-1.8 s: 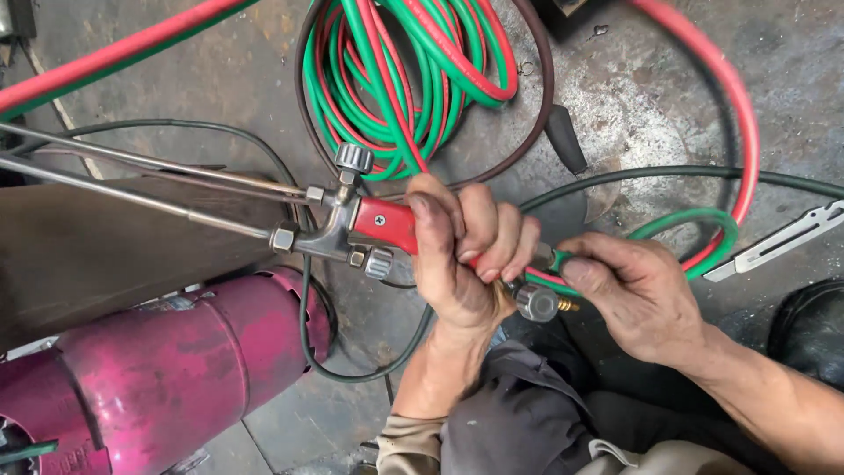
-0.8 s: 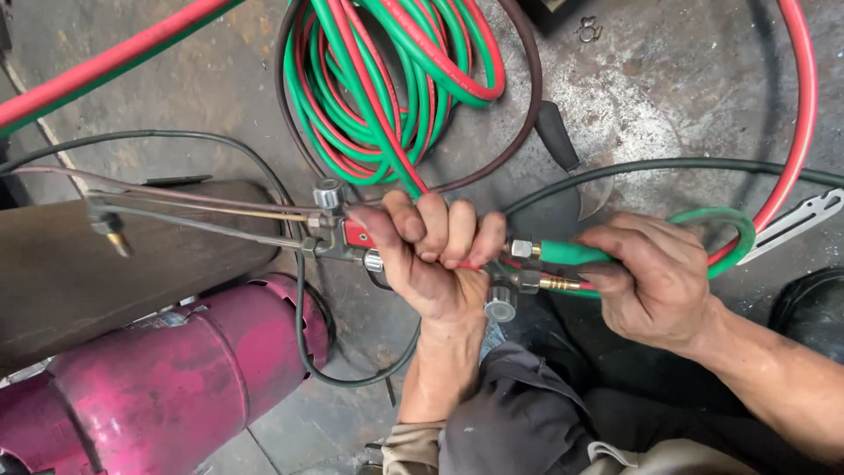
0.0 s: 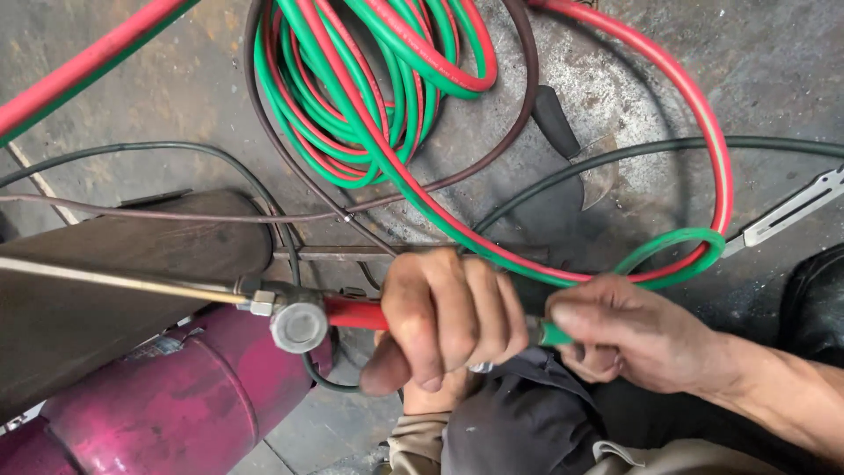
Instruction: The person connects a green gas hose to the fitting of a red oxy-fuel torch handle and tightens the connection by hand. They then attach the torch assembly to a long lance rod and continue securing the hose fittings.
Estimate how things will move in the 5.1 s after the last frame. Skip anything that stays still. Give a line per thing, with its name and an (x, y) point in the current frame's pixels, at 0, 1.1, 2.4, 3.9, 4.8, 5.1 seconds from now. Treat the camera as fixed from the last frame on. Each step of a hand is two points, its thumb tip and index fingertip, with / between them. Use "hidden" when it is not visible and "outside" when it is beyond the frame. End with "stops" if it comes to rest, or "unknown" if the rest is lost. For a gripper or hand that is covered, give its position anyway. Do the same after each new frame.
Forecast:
red-handled oxy-fuel cutting torch: (356, 314) (418, 256) (435, 163) (395, 239) (381, 244) (396, 220)
green and red twin gas hose: (557, 335) (528, 344) (597, 303) (586, 244) (569, 194) (565, 199)
left hand: (367, 371)/(442, 371) (411, 291)/(452, 328) (446, 161)/(487, 216) (410, 219)/(471, 243) (388, 231)/(424, 202) (414, 200)/(446, 189)
right hand: (575, 290)/(588, 334) (539, 366)/(529, 384) (580, 283)/(550, 316) (571, 262)/(573, 235) (595, 206)/(590, 167) (579, 220)/(577, 184)

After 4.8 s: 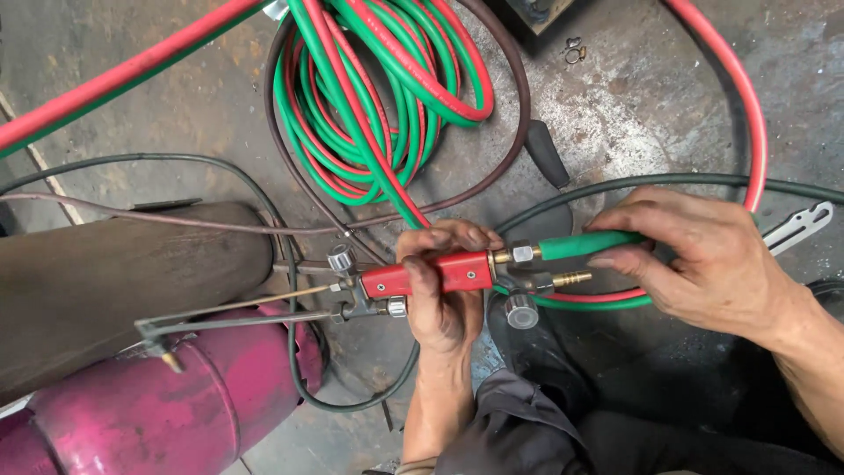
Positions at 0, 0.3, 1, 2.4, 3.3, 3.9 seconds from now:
red-handled oxy-fuel cutting torch: (396, 280) (409, 254) (345, 265) hidden hidden outside
green and red twin gas hose: (580, 244) (577, 249) (529, 257) (565, 229) (639, 221) (717, 209)
left hand: (404, 268)/(441, 242) (428, 236)/(460, 227) (353, 242)/(390, 213) unknown
right hand: (605, 258)/(602, 221) (589, 270)/(589, 236) (550, 277)/(539, 219) (713, 249)/(612, 160) (786, 285)/(672, 224) (759, 333)/(759, 208)

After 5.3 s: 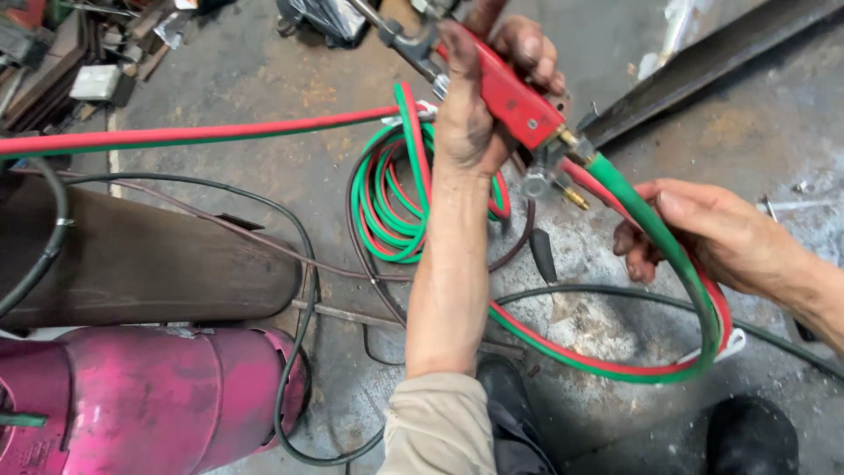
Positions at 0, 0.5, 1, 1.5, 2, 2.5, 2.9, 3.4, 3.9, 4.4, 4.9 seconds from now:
red-handled oxy-fuel cutting torch: (501, 92) (456, 67) (504, 80) (526, 97) (519, 102) (523, 104) (503, 136) (516, 171) (455, 121) (473, 190) (549, 191)
green and red twin gas hose: (640, 211) (649, 191) (661, 150) (660, 132) (674, 199) (677, 186) (695, 180) (679, 279) (674, 149) (659, 242) (635, 296)
left hand: (448, 39)/outside (384, 24)/(440, 4) (431, 33)/(477, 10) (477, 35)/(540, 39) (539, 73)/(578, 147) (544, 63)/(576, 119) (512, 91)/(561, 136) (547, 174)/(565, 238) (450, 71)/(509, 108) (501, 158)/(542, 219) (615, 224)/(579, 254)
right hand: (664, 195)/(619, 208) (744, 219)/(677, 199) (693, 193)/(717, 134) (656, 134)/(666, 120) (675, 204)/(670, 209) (657, 188)/(657, 193) (687, 190)/(711, 173) (649, 290)/(654, 265) (684, 162)/(698, 143) (677, 237)/(669, 238) (656, 281)/(628, 301)

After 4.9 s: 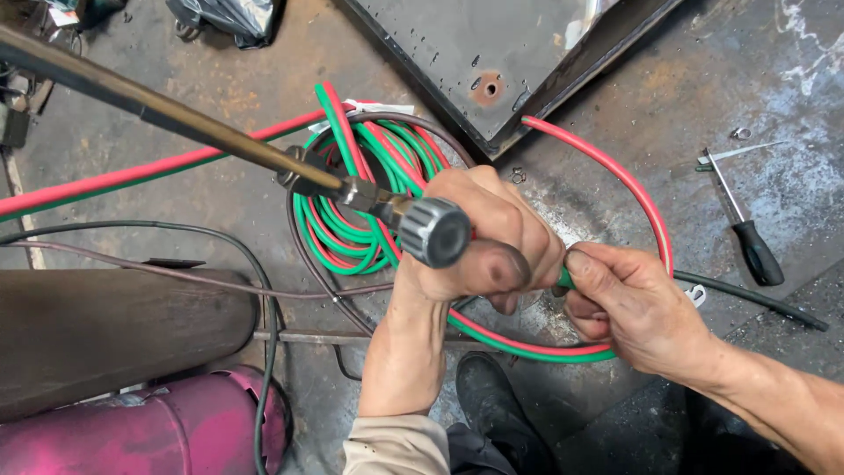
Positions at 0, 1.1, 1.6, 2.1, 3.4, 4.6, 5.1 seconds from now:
red-handled oxy-fuel cutting torch: (429, 227) (426, 209) (470, 240) (521, 192) (414, 204) hidden hidden
green and red twin gas hose: (567, 277) (631, 270) (621, 307) (640, 225) (548, 278) hidden (615, 236)
left hand: (493, 262)/(483, 279) (441, 166)/(484, 227) (506, 246)/(506, 292) (501, 172)/(568, 169) (358, 203)/(468, 168) (610, 234)/(642, 240) (599, 247)/(637, 251)
right hand: (582, 259)/(562, 283) (627, 264)/(635, 245) (621, 315)/(591, 301) (627, 237)/(622, 219) (568, 298)/(555, 275) unknown

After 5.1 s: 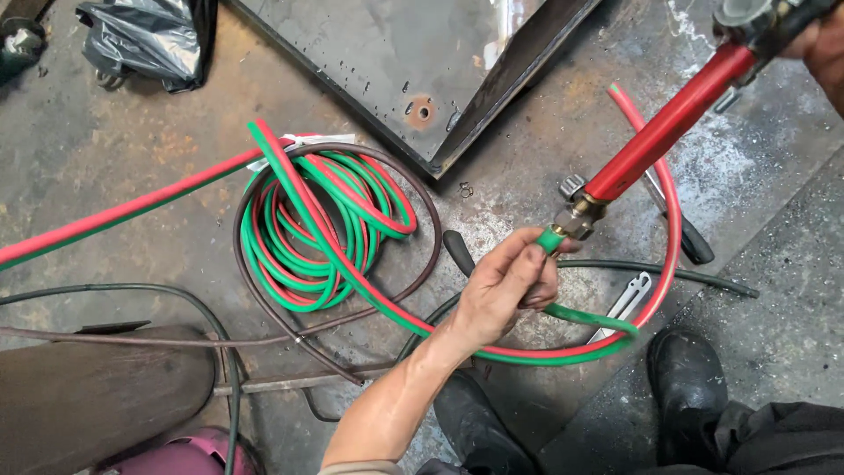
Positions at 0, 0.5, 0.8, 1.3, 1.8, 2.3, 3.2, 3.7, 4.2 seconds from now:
red-handled oxy-fuel cutting torch: hidden (631, 195) (574, 248) (645, 307) (676, 335) (676, 320) (690, 287) (682, 332) (758, 316)
green and red twin gas hose: (549, 243) (552, 263) (528, 271) (557, 345) (578, 336) (582, 276) (578, 274) (590, 313) (606, 380)
left hand: (536, 255)/(571, 254) (542, 270)/(562, 287) (515, 273)/(532, 295) (515, 360)/(538, 380) (559, 362)/(541, 345) (543, 293)/(557, 260) (570, 295)/(565, 264) (595, 330)/(588, 309) (581, 376)/(570, 397)

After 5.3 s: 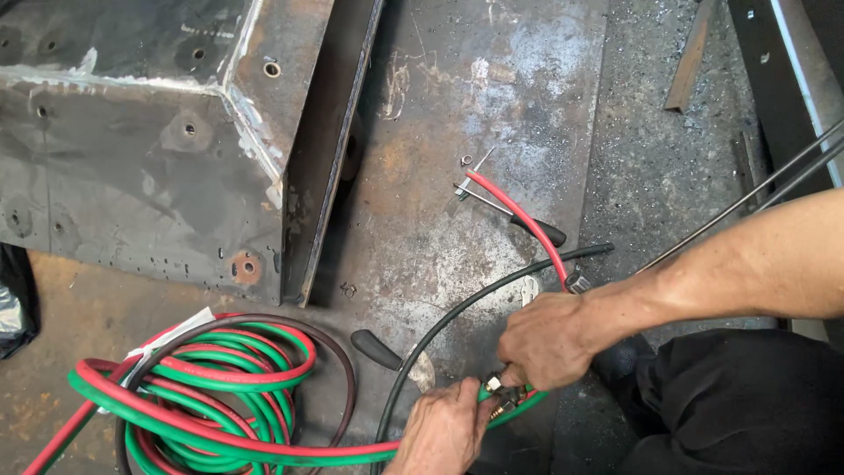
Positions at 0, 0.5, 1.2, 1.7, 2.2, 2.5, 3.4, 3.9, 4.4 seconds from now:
red-handled oxy-fuel cutting torch: (570, 290) (600, 342) (558, 287) (480, 338) (532, 248) (506, 237) (461, 206) (471, 276) (489, 304)
green and red twin gas hose: (483, 393) (462, 384) (462, 415) (424, 375) (442, 370) (416, 364) (455, 348) (412, 333) (434, 342)
left hand: (492, 407)/(473, 400) (479, 400)/(465, 385) (479, 410)/(463, 416) (430, 380)/(415, 369) (451, 365)/(446, 365) (425, 344)/(430, 357) (440, 322)/(467, 347) (420, 352)/(411, 341) (436, 351)/(434, 349)
right hand: (513, 389)/(540, 371) (506, 387)/(531, 376) (511, 395)/(511, 363) (481, 368)/(489, 339) (496, 343)/(493, 318) (479, 313)/(469, 299) (490, 258)/(465, 260) (480, 298)/(469, 275) (496, 323)/(491, 294)

